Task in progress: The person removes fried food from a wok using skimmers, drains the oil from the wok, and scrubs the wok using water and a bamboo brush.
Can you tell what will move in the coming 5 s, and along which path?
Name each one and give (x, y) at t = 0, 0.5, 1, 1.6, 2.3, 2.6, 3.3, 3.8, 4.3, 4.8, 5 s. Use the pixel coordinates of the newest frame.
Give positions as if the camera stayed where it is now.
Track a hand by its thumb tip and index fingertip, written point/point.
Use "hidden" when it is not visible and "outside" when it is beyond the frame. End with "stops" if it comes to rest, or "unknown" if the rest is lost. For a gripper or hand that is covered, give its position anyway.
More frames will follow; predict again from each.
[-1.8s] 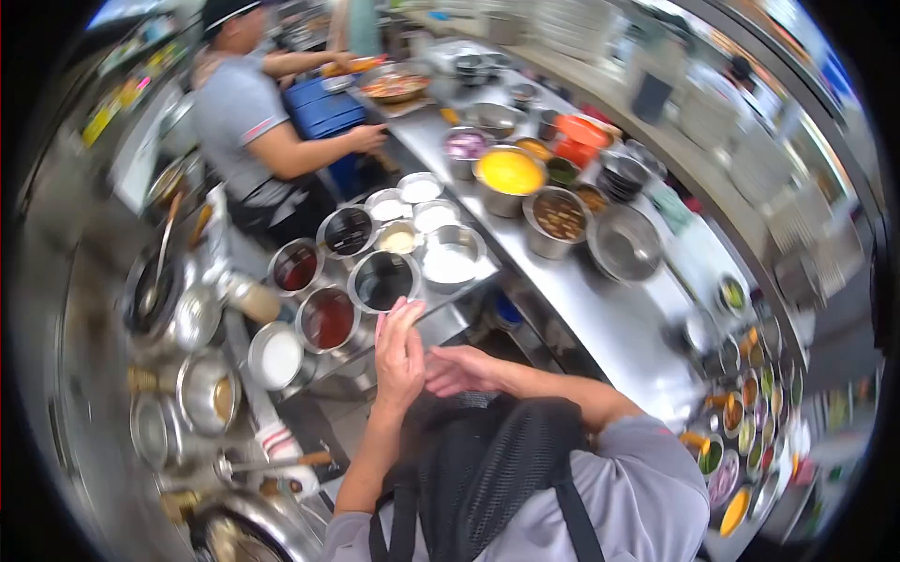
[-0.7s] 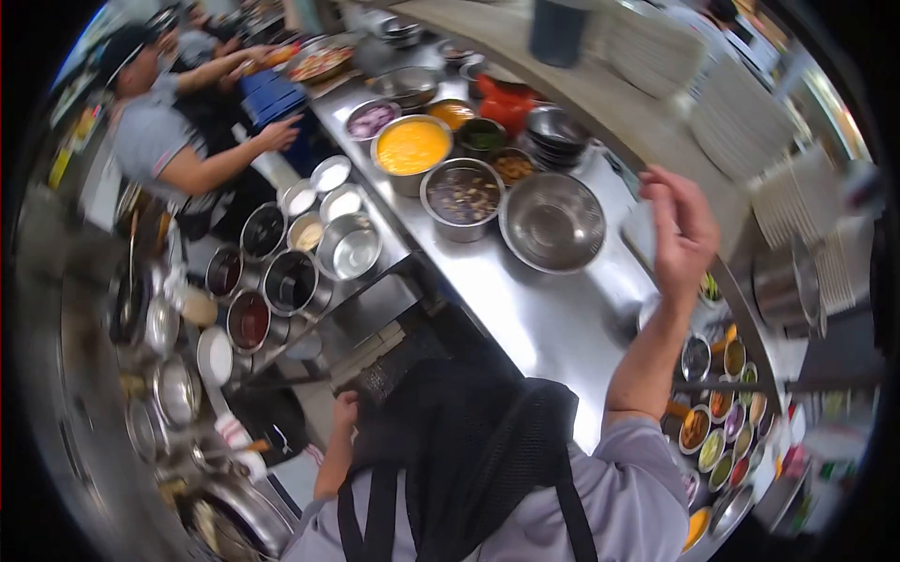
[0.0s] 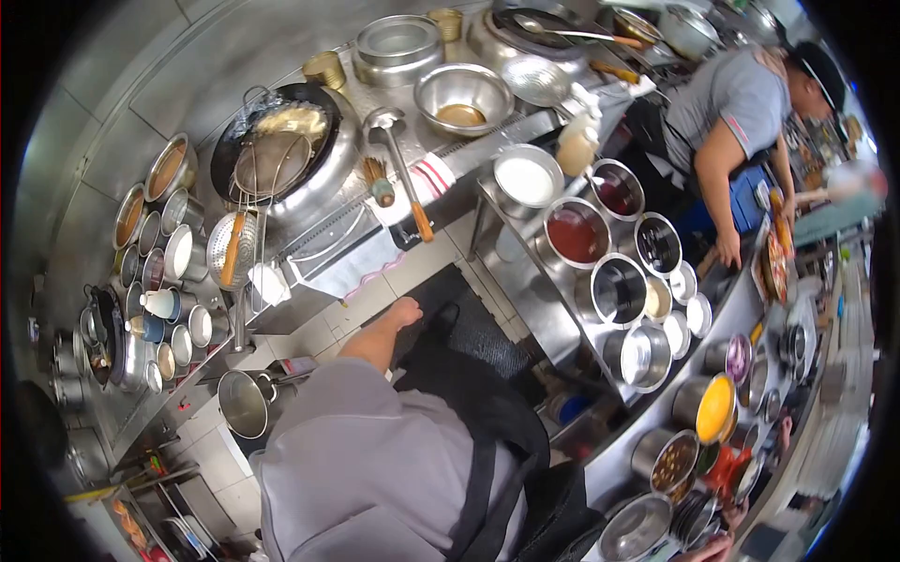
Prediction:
left hand: (422, 316)/(416, 312) (426, 241)/(433, 244) (403, 227)/(412, 223) (413, 223)/(427, 221) (454, 286)/(446, 298) (508, 328)/(501, 332) (489, 351)/(480, 349) (496, 352)/(486, 348) (519, 338)/(510, 338) (502, 342)/(492, 339) (509, 347)/(498, 348)
right hand: (730, 540)/(729, 535) (545, 403)/(543, 403) (544, 412)/(543, 416) (546, 432)/(544, 437) (588, 521)/(593, 518) outside outside outside outside outside outside

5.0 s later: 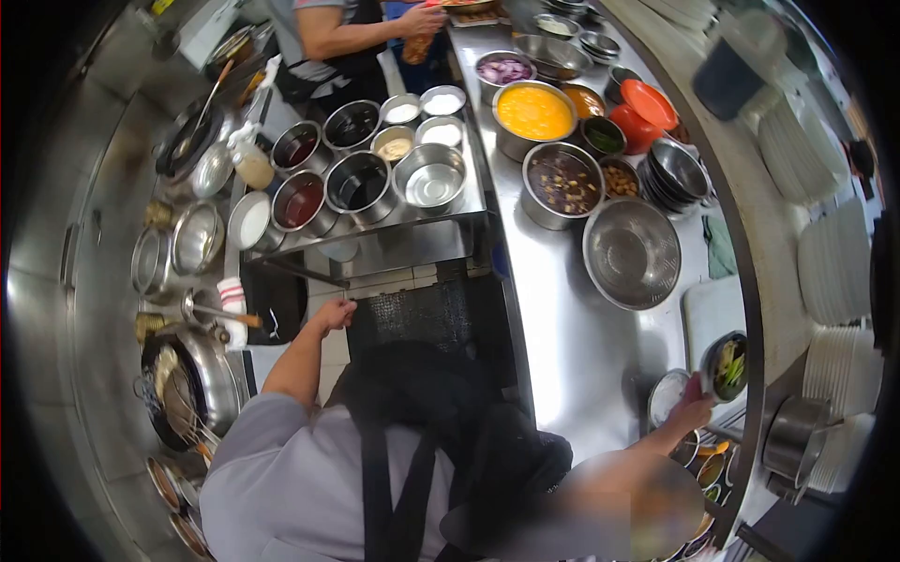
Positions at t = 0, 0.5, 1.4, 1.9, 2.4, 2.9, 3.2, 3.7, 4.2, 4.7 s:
small steel bowl of cut vegetables: (726, 367) (581, 380) hidden hidden hidden (584, 367) stops
perforated steel skimmer with metal handle: (224, 467) (224, 467) (224, 467) (224, 467) (224, 467) (222, 471) (208, 499) (168, 499) (122, 368) (130, 289)
left hand: (355, 303)/(351, 314) (346, 323)/(347, 332) (260, 383)/(266, 382) (282, 436)/(289, 440) (256, 501)/(263, 495) (261, 499)/(266, 495) (253, 512)/(256, 507) (208, 503)/(208, 497) (152, 382)/(153, 387) (153, 323)/(144, 325)
right hand: (712, 392)/(704, 383) (583, 399)/(578, 389) (320, 322)/(321, 310) (250, 325)/(252, 322) (273, 308)/(277, 302) (336, 358)/(339, 352) (329, 359)/(332, 354) (327, 327)/(330, 326) (355, 278)/(357, 272) (335, 276)/(338, 270)

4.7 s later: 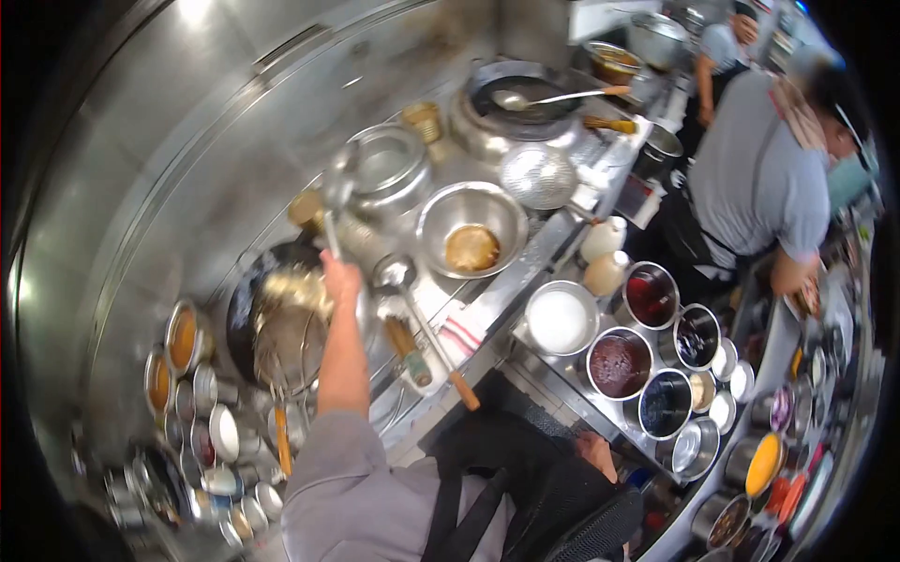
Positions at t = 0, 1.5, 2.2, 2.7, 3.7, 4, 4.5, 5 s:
perforated steel skimmer with metal handle: (340, 178) (216, 427) (282, 434) stops
left hand: (346, 266)/(332, 255) (276, 497)/(258, 496) (305, 505)/(296, 498) (347, 448)/(345, 432) (522, 510)/(540, 506) (412, 512)/(412, 503) (318, 473)/(306, 466) (343, 475)/(339, 451)
right hand: (576, 444)/(579, 435) (565, 496)/(567, 493) (545, 494)/(546, 491) (551, 518)/(549, 515) (600, 499)/(598, 496) (574, 485)/(574, 480) (465, 482)/(466, 472) (317, 448)/(330, 423)

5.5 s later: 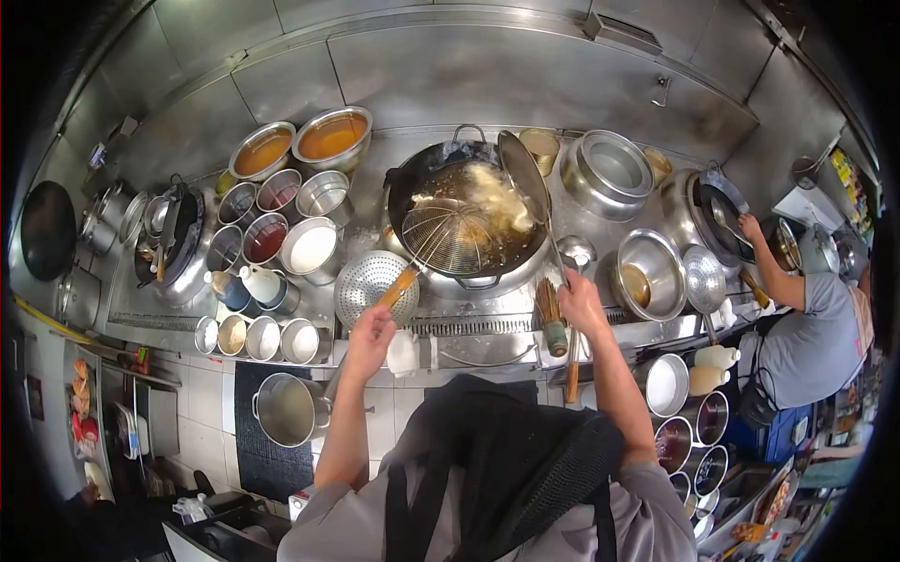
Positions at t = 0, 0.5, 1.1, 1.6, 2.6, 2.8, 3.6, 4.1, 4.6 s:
fine mesh skimmer with metal handle: (523, 176) (479, 177) (516, 153) (498, 163) (474, 185) (470, 220) (461, 228) (468, 229) (468, 229)
left hand: (396, 326)/(389, 308) (399, 339)/(389, 326) (365, 373)/(354, 362) (371, 364)/(362, 351) (368, 368)/(359, 355) (371, 368)/(364, 355) (348, 402)/(341, 389) (383, 399)/(380, 384) (556, 522)/(550, 516)
right hand: (559, 288)/(555, 270) (546, 260)/(539, 248) (556, 254)/(553, 240) (529, 259)/(527, 254) (529, 292)/(523, 270) (518, 330)/(517, 304) (411, 345)/(430, 322) (479, 394)/(496, 368) outside

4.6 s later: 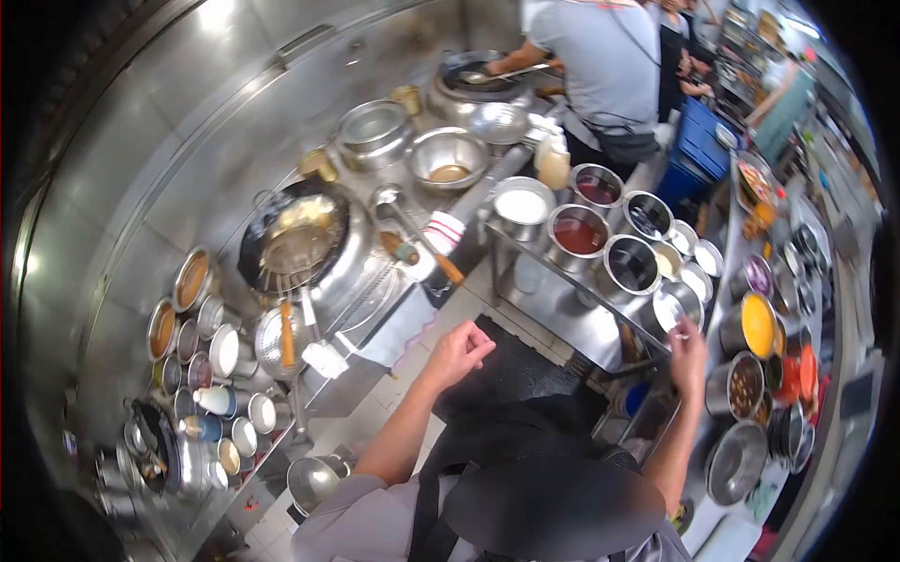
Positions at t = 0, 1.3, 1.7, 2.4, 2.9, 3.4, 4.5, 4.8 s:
left hand: (490, 346)/(480, 346) outside unknown

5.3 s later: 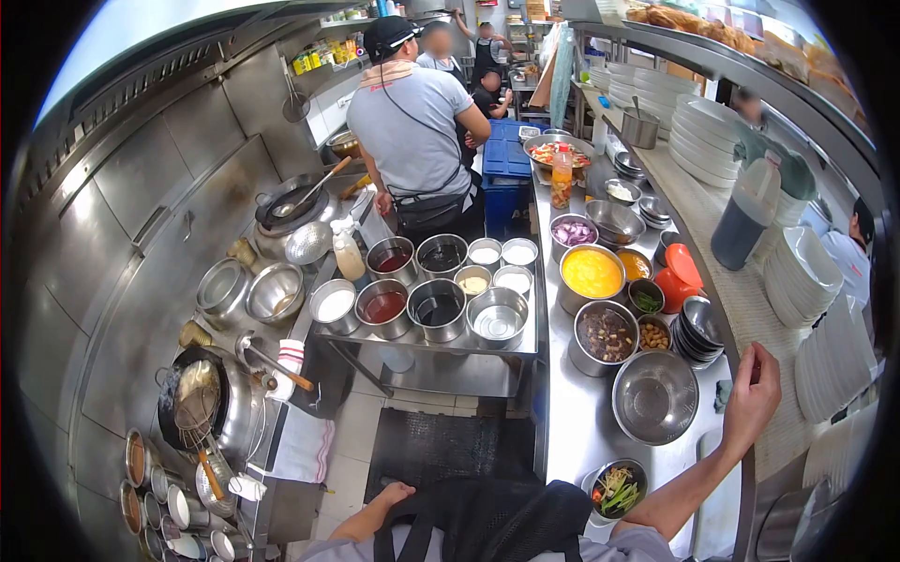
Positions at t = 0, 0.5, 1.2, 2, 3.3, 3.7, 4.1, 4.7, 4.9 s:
left hand: (417, 487)/(413, 494) (353, 394)/(359, 386) (399, 521)/(401, 528) (422, 480)/(423, 482) (404, 464)/(404, 467) (421, 458)/(422, 462) (469, 398)/(467, 403) (478, 392)/(475, 398) (466, 403)/(463, 405)
right hand: (754, 351)/(758, 345) (654, 328)/(683, 266) (631, 354)/(633, 340) (748, 313)/(750, 315) (747, 308)/(751, 311) (747, 307)/(750, 312) (752, 303)/(759, 302) (759, 307)/(763, 312) (754, 307)/(760, 311)

